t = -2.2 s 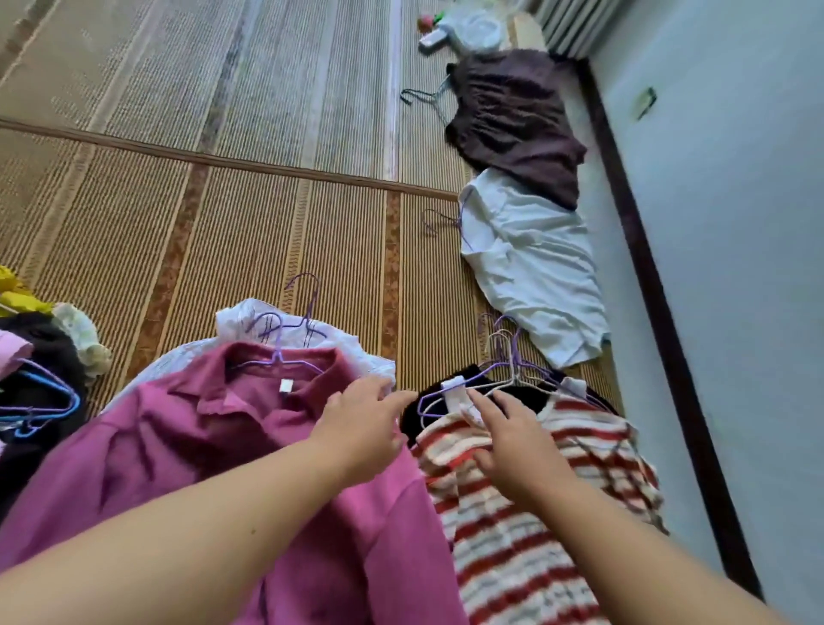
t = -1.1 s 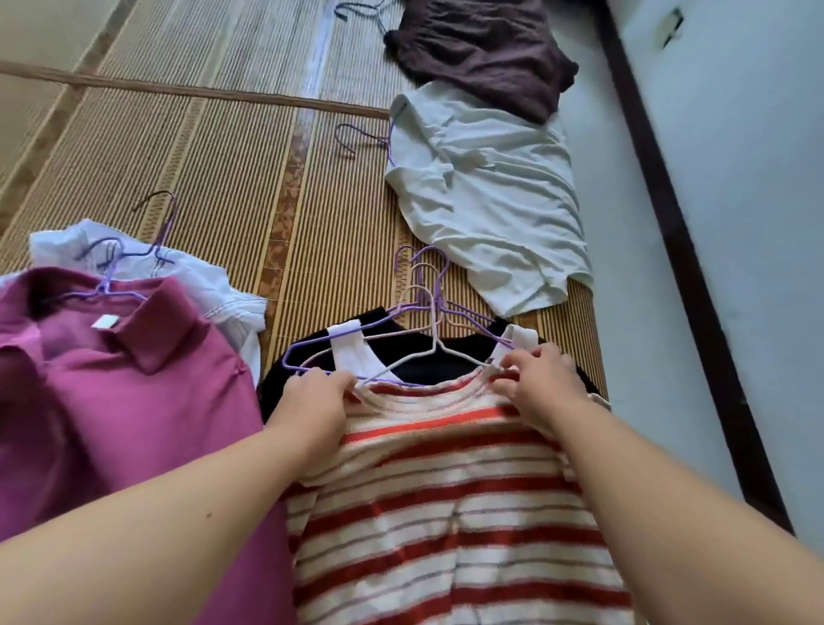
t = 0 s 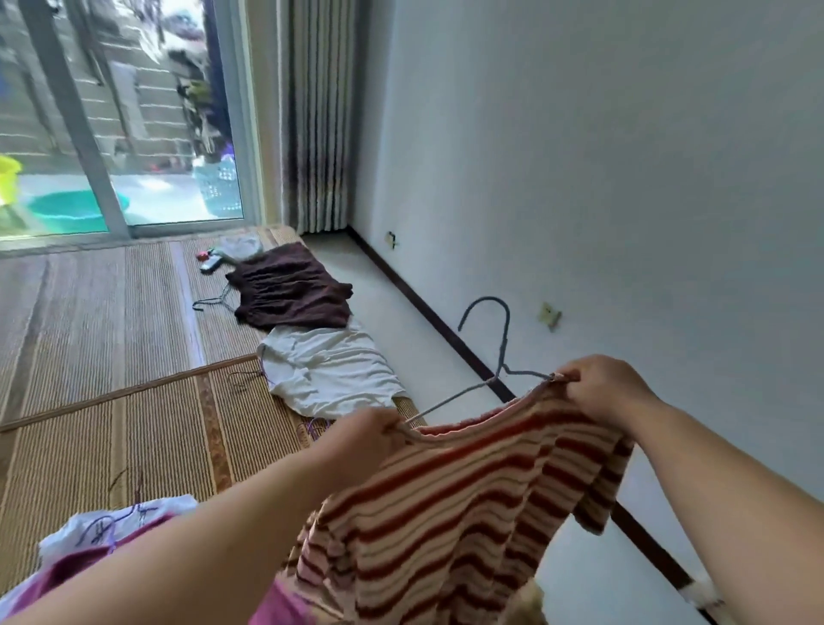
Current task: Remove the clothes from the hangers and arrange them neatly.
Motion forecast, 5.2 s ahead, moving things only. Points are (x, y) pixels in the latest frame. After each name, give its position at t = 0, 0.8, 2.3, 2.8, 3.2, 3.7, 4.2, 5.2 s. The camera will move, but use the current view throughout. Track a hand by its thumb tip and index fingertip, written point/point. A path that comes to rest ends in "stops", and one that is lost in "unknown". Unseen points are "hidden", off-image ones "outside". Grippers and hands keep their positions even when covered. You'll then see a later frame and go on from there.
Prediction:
red striped T-shirt on hanger: (457, 515) (605, 377) (385, 302) (341, 363) (343, 369) (341, 354) stops
khaki shorts: hidden (282, 606) (282, 606) (282, 606) (282, 606) (282, 606) (282, 606) (408, 553)
purple wire hanger: (306, 460) (306, 460) (306, 460) (306, 460) (306, 460) (306, 460) (306, 460) (339, 468)
left hand: (401, 434)/(404, 443) (550, 314)/(570, 317) (349, 318)/(348, 321) (292, 382)/(291, 384) (299, 388)/(284, 390) (328, 421)/(300, 414) (383, 521)/(356, 504) (337, 498)/(295, 482)
right hand: (564, 386)/(542, 388) (637, 254)/(618, 253) (345, 257)/(338, 261) (292, 330)/(274, 332) (300, 373)/(284, 362) (328, 388)/(305, 378) (403, 456)/(376, 436) (407, 430)/(408, 434)

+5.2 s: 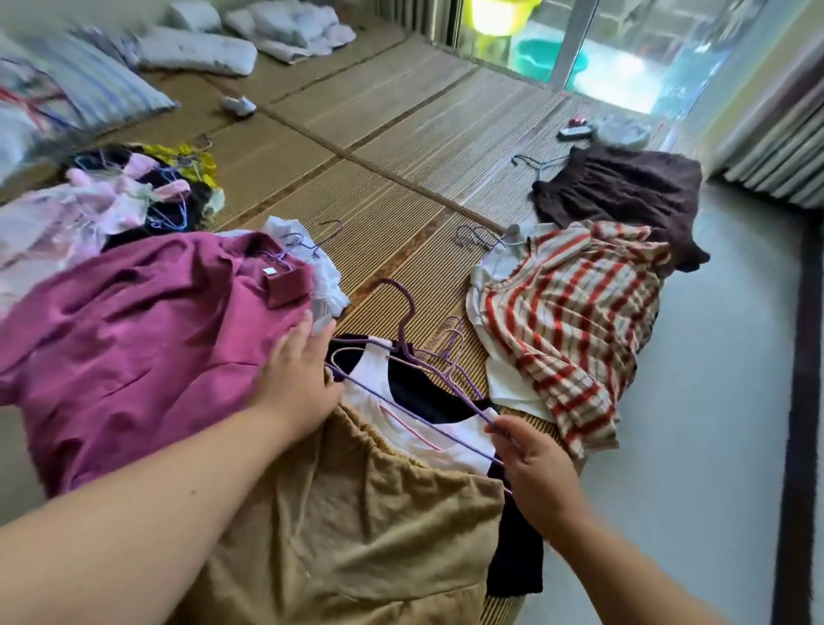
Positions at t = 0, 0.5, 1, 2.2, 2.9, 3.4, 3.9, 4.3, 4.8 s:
khaki shorts: (367, 528) (339, 597) outside (313, 440) (399, 440) (389, 435) (354, 409) (388, 433) (643, 596)
purple wire hanger: (406, 374) (428, 367) (558, 142) outside outside outside outside outside outside
left hand: (339, 379)/(329, 318) (301, 353)/(288, 382) (332, 61)/(398, 102) unknown
right hand: (489, 432)/(477, 434) (568, 441)/(559, 423) (455, 497)/(432, 437) (727, 403)/(695, 386) outside outside outside outside outside

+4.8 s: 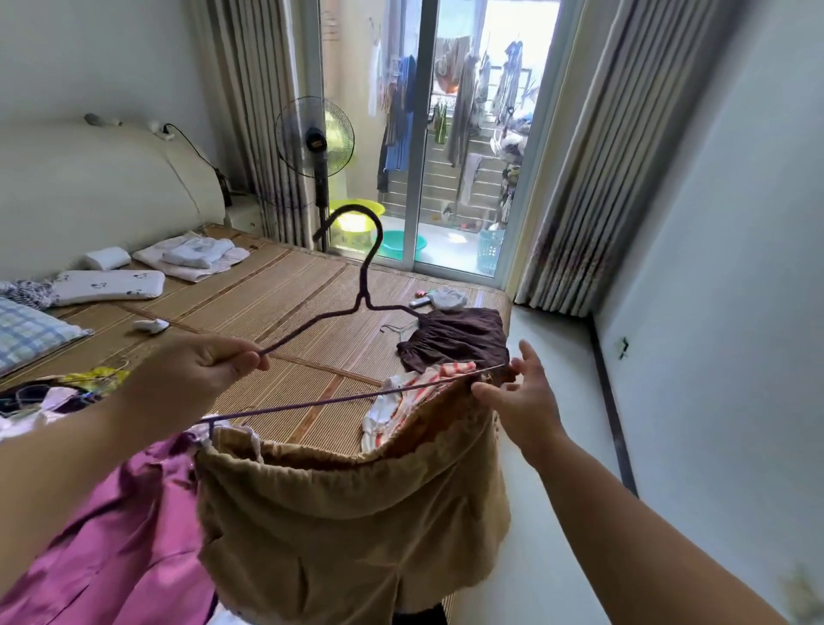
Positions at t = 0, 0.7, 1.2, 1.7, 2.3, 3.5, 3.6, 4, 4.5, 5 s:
khaki shorts: (354, 522) (541, 505) (610, 444) (549, 380) (471, 360) (453, 365) stops
purple wire hanger: (363, 335) (554, 362) (582, 332) (522, 294) (440, 307) (409, 339) stops
white tank top on pink hanger: (320, 589) (320, 589) (320, 589) (320, 589) (320, 589) (320, 589) (320, 589) (320, 589) (320, 589) outside
left hand: (256, 358)/(270, 370) (551, 365)/(551, 375) (580, 334)/(582, 336) (508, 289)/(515, 289) (436, 296)/(438, 297) (427, 350)/(411, 345) (426, 359)/(405, 355) (417, 455)/(378, 450) (380, 504)/(345, 508) (354, 552)/(329, 550)
right hand: (473, 382)/(514, 340) (662, 352)/(651, 349) (678, 303)/(669, 302) (575, 254)/(571, 255) (467, 267)/(469, 271) (428, 338)/(412, 335) (426, 345)/(408, 341) (417, 420)/(386, 411) (387, 466)/(360, 457) (362, 517)/(361, 508)

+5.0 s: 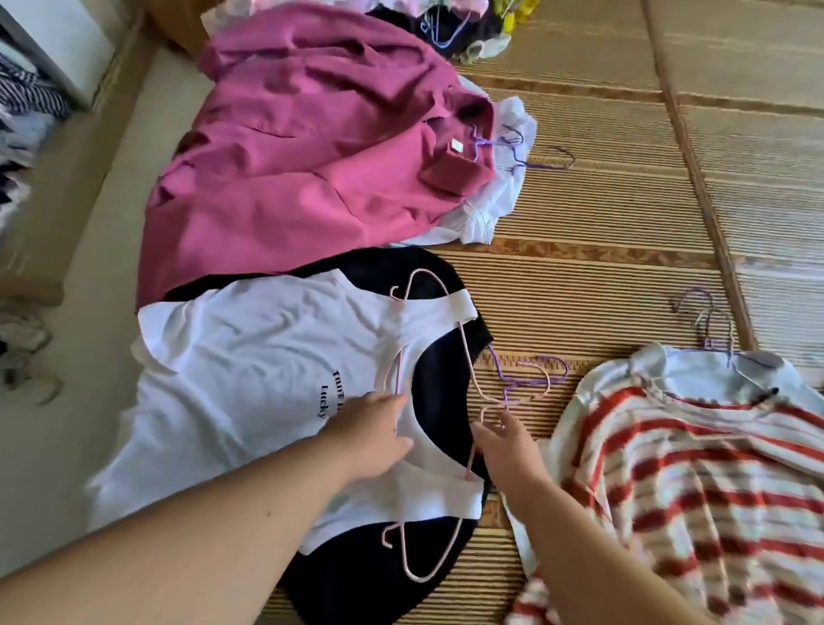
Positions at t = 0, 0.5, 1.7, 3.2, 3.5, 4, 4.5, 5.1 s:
white tank top on pink hanger: (277, 393) (268, 405) (120, 320) outside outside outside outside outside
left hand: (410, 435)/(407, 390) (448, 395)/(442, 378) unknown
right hand: (471, 423)/(489, 412) (420, 436)/(395, 411) unknown

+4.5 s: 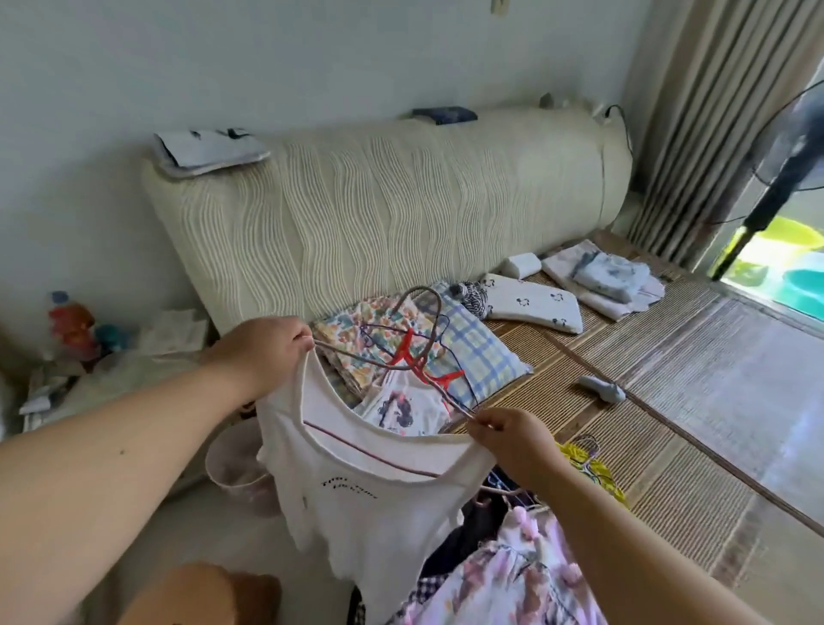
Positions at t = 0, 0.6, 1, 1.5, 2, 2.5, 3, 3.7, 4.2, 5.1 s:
white tank top on pink hanger: (367, 496) (396, 373) (401, 390) (420, 370) stops
left hand: (310, 333)/(302, 347) (386, 300)/(379, 307) (396, 316)/(392, 323) (451, 364)/(461, 352) (590, 490)/(625, 473) unknown
right hand: (467, 424)/(462, 429) (472, 361)/(474, 354) (473, 392)/(486, 382) (467, 376)/(480, 357) (617, 537)/(652, 513) unknown

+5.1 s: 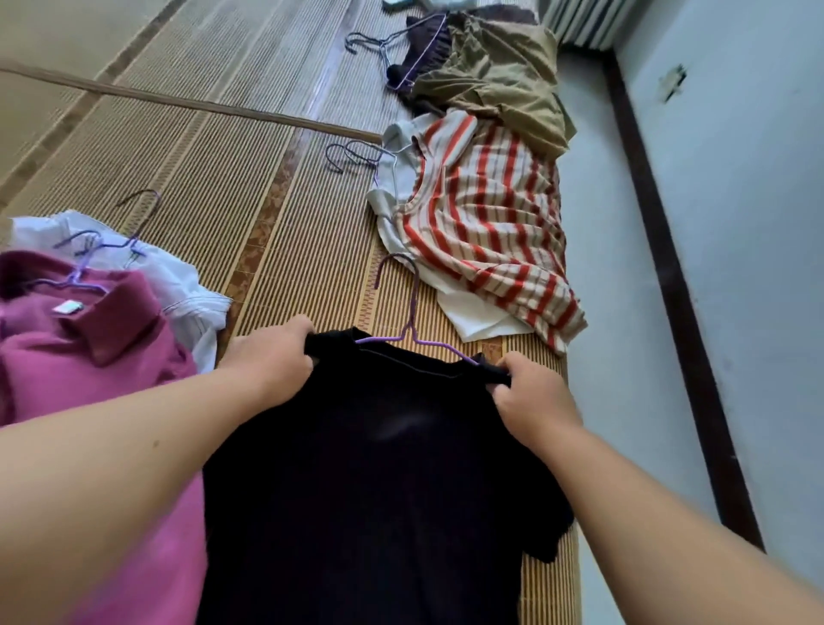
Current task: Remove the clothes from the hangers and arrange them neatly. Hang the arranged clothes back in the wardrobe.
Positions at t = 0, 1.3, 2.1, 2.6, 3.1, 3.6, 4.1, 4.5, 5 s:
red striped T-shirt on hanger: (489, 219) (489, 219) (489, 219) (489, 219) (489, 219) (489, 219) (480, 74) outside outside
black T-shirt on hanger: (380, 483) outside (791, 125) (542, 150) (483, 202) (482, 197) (494, 158) (517, 119) outside
white T-shirt on hanger: (397, 193) (397, 193) (397, 193) (397, 193) (397, 193) (397, 193) (405, 152) (447, 96) hidden
left hand: (308, 350)/(306, 344) outside (734, 20)/(776, 20) (478, 86)/(475, 98) (394, 165)/(398, 173) (432, 143)/(406, 152) (420, 98)/(424, 96) (452, 32)/(466, 26) outside
right hand: (497, 381)/(498, 382) outside outside (522, 24)/(498, 31) (430, 126)/(422, 130) (418, 149)/(398, 139) (450, 106)/(433, 102) (500, 40)/(445, 10) outside

